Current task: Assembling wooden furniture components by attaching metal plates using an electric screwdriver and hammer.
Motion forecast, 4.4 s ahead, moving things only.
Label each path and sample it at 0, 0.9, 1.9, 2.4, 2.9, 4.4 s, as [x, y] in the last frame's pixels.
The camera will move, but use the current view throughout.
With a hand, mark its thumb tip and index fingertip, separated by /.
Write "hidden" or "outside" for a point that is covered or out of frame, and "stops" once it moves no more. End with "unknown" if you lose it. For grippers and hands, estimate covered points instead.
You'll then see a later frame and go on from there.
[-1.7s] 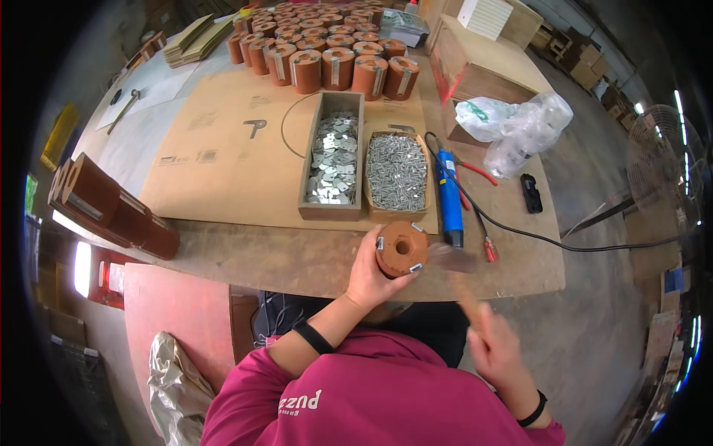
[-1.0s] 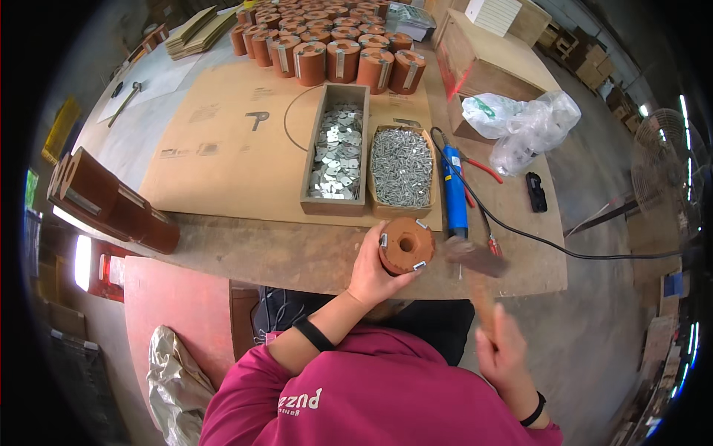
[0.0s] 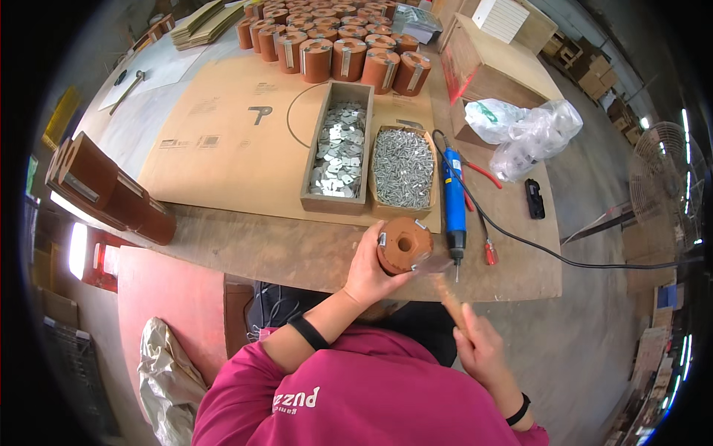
wooden-handled hammer: [449, 299] [493, 299] [516, 297] [512, 288] [510, 261] [506, 225]
left hand: [411, 270]/[381, 222] [408, 270]/[377, 222] [412, 263]/[386, 216] [412, 264]/[388, 216] [403, 274]/[390, 215] [399, 279]/[373, 218]
right hand: [459, 333]/[466, 304] [479, 331]/[503, 305] [503, 311]/[511, 288] [498, 300]/[505, 280] [498, 272]/[503, 256] [505, 249]/[514, 236]

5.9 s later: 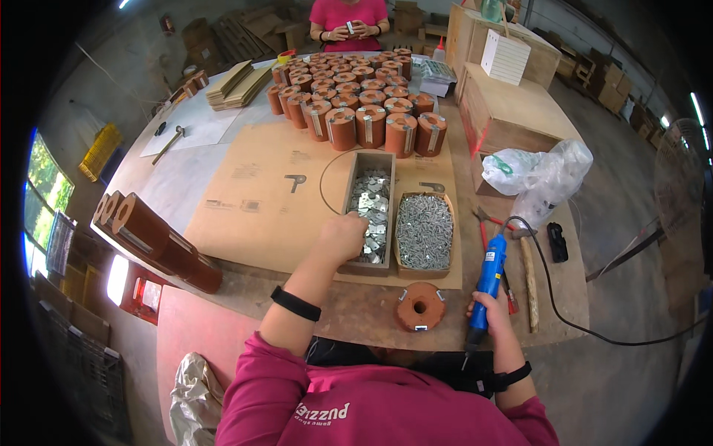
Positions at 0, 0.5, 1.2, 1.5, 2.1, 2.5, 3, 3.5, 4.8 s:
blue electric screwdriver: [488, 285] [488, 288] [487, 286] [488, 286] [488, 286] [488, 286] [487, 286] [489, 287] [632, 322]
left hand: [360, 239]/[360, 234] [376, 239]/[381, 234] [420, 324]/[422, 312] [422, 333]/[423, 316] [416, 335]/[420, 317] [417, 335]/[421, 318] [418, 336]/[419, 310] [420, 248]/[426, 234] [410, 291]/[417, 286]

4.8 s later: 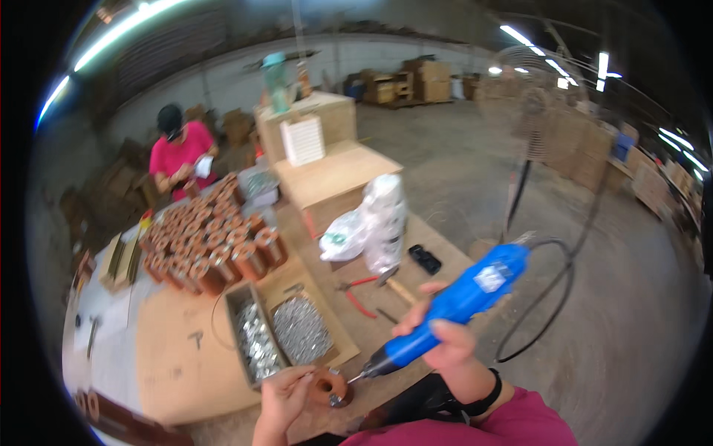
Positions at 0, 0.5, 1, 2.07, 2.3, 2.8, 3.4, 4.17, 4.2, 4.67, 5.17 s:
blue electric screwdriver: [455, 309] [427, 339] [416, 348] [374, 342] [368, 338] [363, 341] [335, 334] [338, 328] [338, 330] [380, 300] [398, 327]
small silver metal plate: [334, 400] hidden hidden [340, 396] [342, 396] [341, 394] [348, 394] [349, 394] [348, 394] [345, 394] [334, 386]
left hand: [309, 377]/[312, 371] [338, 397]/[338, 390] [336, 399]/[336, 394] [333, 402]/[339, 384] [334, 407]/[339, 386] [348, 404]/[335, 383] [353, 397]/[336, 384] [353, 398]/[336, 386] [353, 398]/[336, 386] [352, 401]/[335, 387] [335, 401]/[320, 389]
right hand: [438, 327]/[425, 285] [439, 342]/[423, 292] [420, 357]/[407, 301] [331, 376]/[332, 324] [326, 373]/[322, 328] [323, 378]/[315, 342] [307, 377]/[299, 345] [308, 375]/[300, 341] [308, 375]/[300, 341] [362, 313]/[363, 291] [385, 325]/[388, 324]

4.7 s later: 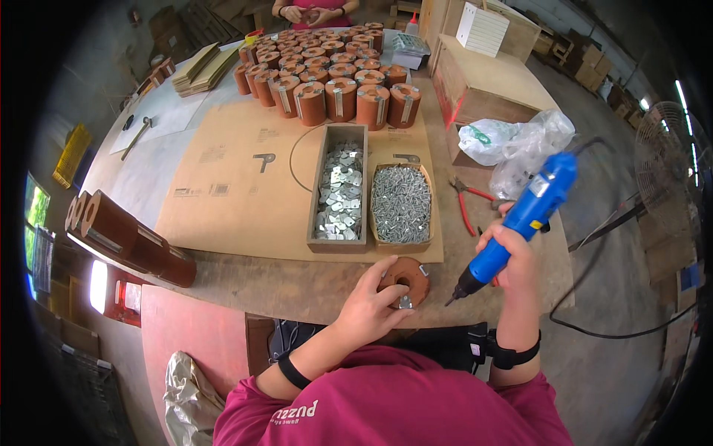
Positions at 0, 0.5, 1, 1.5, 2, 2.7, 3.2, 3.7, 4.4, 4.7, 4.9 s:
blue electric screwdriver: [518, 229] [484, 261] stops
small silver metal plate: [404, 302] [399, 288] [393, 273] [384, 266] stops
left hand: [408, 314]/[403, 291] [390, 305]/[386, 284] [410, 310]/[407, 286] [405, 307]/[399, 280] [351, 211]/[350, 202] [345, 205]/[345, 200] [386, 254]/[391, 243] [402, 249]/[397, 245] [395, 286]/[397, 278] [391, 296]/[393, 287] [392, 307]/[395, 288]
right hand: [496, 231]/[503, 208] [475, 252]/[475, 252] stops

